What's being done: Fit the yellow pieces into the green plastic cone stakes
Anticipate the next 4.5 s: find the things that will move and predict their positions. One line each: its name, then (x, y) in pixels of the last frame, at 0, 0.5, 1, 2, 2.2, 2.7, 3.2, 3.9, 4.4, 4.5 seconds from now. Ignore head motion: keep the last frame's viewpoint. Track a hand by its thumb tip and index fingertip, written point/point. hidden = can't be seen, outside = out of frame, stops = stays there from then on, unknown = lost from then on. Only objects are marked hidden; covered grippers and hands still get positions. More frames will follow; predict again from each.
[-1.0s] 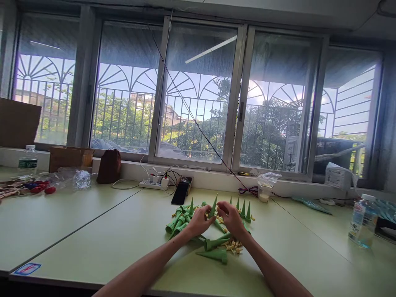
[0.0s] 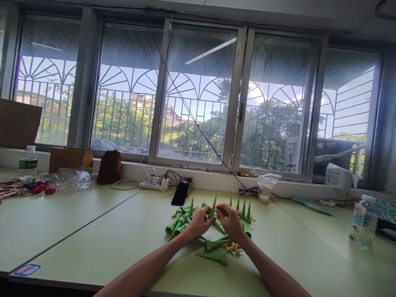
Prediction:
left hand: (216, 217)/(212, 217) (217, 216)/(214, 219) (217, 216)/(214, 216) (217, 212)/(209, 212) (217, 212)/(210, 213) (215, 213)/(206, 216) (214, 214)/(207, 217) (211, 217)/(212, 211) (215, 214)/(214, 207) (215, 213)/(214, 207)
right hand: (218, 210)/(215, 210) (215, 212)/(213, 213) (216, 209)/(212, 210) (217, 209)/(214, 211) (216, 211)/(214, 212) (215, 213)/(215, 217) (214, 214)/(216, 219) (212, 216)/(216, 222) (213, 212)/(216, 222) (213, 212)/(216, 222)

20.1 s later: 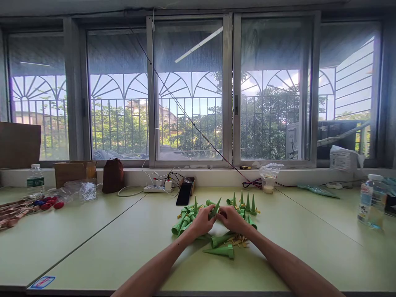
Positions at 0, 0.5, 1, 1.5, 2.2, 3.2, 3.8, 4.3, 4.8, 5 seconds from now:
left hand: (215, 218)/(218, 211) (215, 217)/(218, 211) (216, 217)/(217, 213) (216, 212)/(215, 211) (216, 211)/(216, 204) (216, 210)/(219, 203) (218, 210)/(220, 206) (218, 206)/(217, 211) stops
right hand: (218, 215)/(221, 220) (219, 215)/(221, 220) (219, 213)/(222, 220) (219, 209)/(219, 212) (219, 207)/(223, 215) (218, 204)/(221, 215) (217, 205)/(223, 216) (218, 205)/(223, 218) (217, 210)/(221, 219) (216, 210)/(221, 218)

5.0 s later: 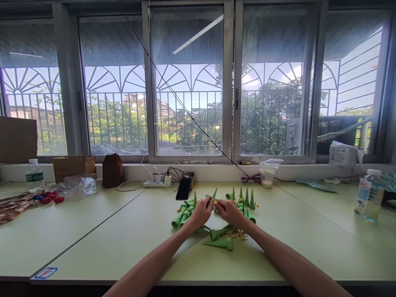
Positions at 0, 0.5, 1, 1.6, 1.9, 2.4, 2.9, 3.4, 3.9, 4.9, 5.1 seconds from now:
left hand: (214, 200)/(216, 204) (214, 202)/(216, 197) (217, 208)/(216, 201) stops

